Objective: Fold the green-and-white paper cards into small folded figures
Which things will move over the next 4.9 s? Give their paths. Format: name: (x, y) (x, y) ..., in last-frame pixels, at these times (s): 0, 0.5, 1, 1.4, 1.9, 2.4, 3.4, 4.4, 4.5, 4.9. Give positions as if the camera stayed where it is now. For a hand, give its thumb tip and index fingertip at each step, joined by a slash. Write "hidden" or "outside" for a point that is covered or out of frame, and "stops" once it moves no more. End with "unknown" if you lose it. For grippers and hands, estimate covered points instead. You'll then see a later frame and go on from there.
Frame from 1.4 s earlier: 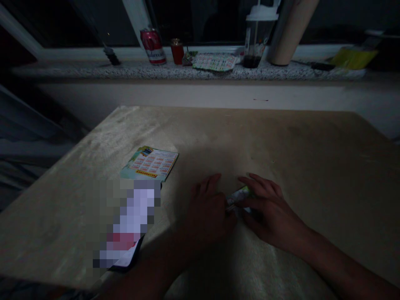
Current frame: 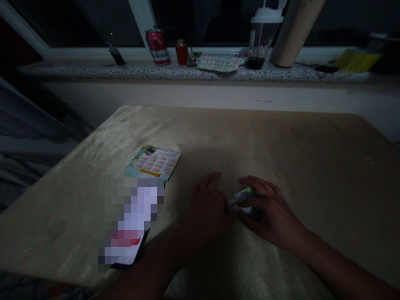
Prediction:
green-and-white folded paper card: (242, 199) (242, 198) (243, 199) (244, 199) (242, 200) (242, 200) (241, 202) (251, 198) (250, 200) (246, 202)
left hand: (231, 211)/(226, 211) (231, 211)/(226, 210) (230, 210)/(226, 211) (230, 211)/(225, 211) (239, 214)/(226, 208) (231, 212)/(223, 210) (220, 208)/(219, 209) (241, 203)/(241, 202) (242, 204)/(241, 202) (243, 206)/(240, 205)
right hand: (243, 212)/(238, 208) (244, 212)/(238, 207) (247, 213)/(237, 207) (251, 215)/(236, 204) (252, 217)/(237, 206) (252, 216)/(236, 205) (252, 216)/(236, 206) (255, 201)/(252, 200) (255, 201)/(254, 202) (255, 203)/(254, 204)

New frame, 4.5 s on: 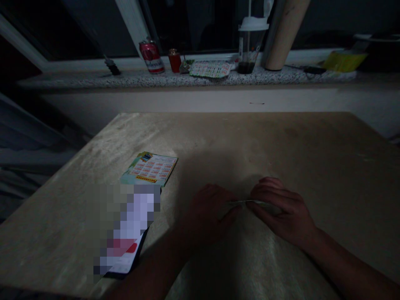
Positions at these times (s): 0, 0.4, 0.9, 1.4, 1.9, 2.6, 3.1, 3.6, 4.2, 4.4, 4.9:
green-and-white folded paper card: (245, 203) (241, 205) (243, 204) (247, 208) (239, 204) (238, 200) (248, 203) (244, 204) (245, 211) (248, 208) (244, 206)
left hand: (237, 206)/(237, 205) (238, 209)/(236, 208) (239, 207)/(238, 210) (238, 211)/(239, 217) (237, 202)/(233, 206) (228, 197)/(223, 205) (220, 189)/(220, 189) (233, 203)/(237, 206) (238, 203)/(240, 206) (237, 203)/(240, 207) (234, 201)/(234, 195)
right hand: (250, 203)/(248, 204) (250, 205)/(248, 207) (251, 202)/(246, 202) (251, 197)/(250, 200) (245, 205)/(245, 205) (249, 207)/(244, 208) (260, 199)/(259, 201) (255, 199)/(251, 199) (251, 202)/(249, 203) (253, 201)/(250, 202) (251, 200)/(251, 199)

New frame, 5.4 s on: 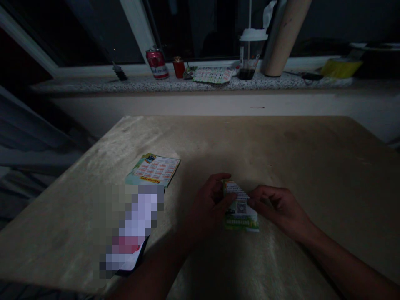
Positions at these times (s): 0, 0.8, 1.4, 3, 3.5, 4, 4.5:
left hand: (236, 195)/(231, 178) (236, 239)/(240, 212) (238, 233)/(240, 214) (254, 238)/(255, 227) (257, 239)/(257, 225) (253, 236)/(256, 220) (244, 231)/(248, 217)
right hand: (248, 200)/(251, 207) (247, 206)/(247, 210) (249, 208)/(249, 209) (242, 203)/(242, 196) (232, 194)/(233, 185) (237, 191)/(234, 195) (251, 203)/(247, 205)

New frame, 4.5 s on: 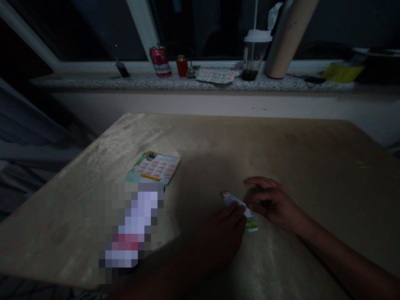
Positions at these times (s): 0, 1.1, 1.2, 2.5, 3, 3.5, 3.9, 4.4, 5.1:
green-and-white folded paper card: (241, 211) (244, 217) (244, 217) (234, 202) (236, 199) stops
left hand: (243, 231)/(247, 217) (239, 235)/(243, 206) (241, 243)/(244, 206) (229, 213)/(232, 210) (227, 207)/(224, 206) (228, 207)/(222, 209) (228, 206)/(223, 209) (233, 205)/(225, 207) (236, 204)/(225, 197)

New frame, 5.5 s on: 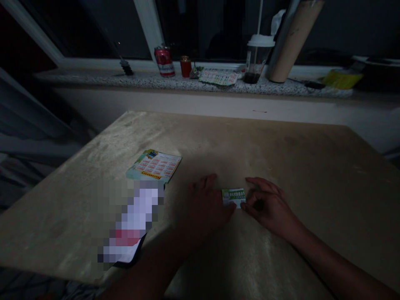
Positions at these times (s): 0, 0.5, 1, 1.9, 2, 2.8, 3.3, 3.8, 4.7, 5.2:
green-and-white folded paper card: (234, 197) (235, 198) (235, 194) (254, 203) (254, 202) (252, 199) (250, 198) (250, 201) (252, 203) (248, 207)
right hand: (245, 203)/(249, 208) (249, 205)/(248, 200) (252, 204)/(246, 200) (260, 206)/(259, 207) (260, 206)/(258, 208) (265, 203)/(263, 205) (266, 202)/(264, 203) (266, 202)/(264, 204) (262, 200)/(259, 202) (258, 200)/(257, 203)

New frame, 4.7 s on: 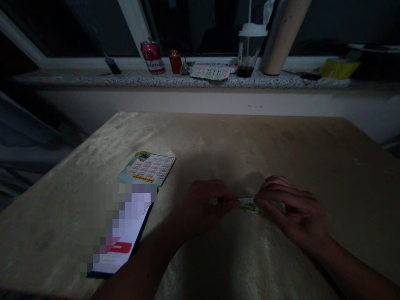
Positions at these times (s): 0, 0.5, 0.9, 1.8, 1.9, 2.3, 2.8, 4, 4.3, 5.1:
green-and-white folded paper card: (249, 204) (245, 208) (245, 203) (251, 211) (249, 208) (243, 196) (246, 205) (247, 202) (240, 199) (234, 194)
left hand: (239, 204)/(237, 207) (239, 202)/(238, 202) (240, 198)/(239, 201) (243, 201)/(243, 203) (240, 197)/(241, 201) (232, 186)/(231, 189) (238, 194)/(237, 198) (257, 227)/(246, 197) (239, 208)/(241, 200) (244, 226)/(243, 225)
right hand: (259, 200)/(256, 203) (255, 201)/(254, 203) (251, 202)/(248, 203) (247, 208)/(248, 212) (247, 206)/(247, 208) (248, 201)/(246, 199) (250, 201)/(247, 189) (252, 193)/(255, 194) (248, 203)/(245, 192) (246, 201)/(245, 206)

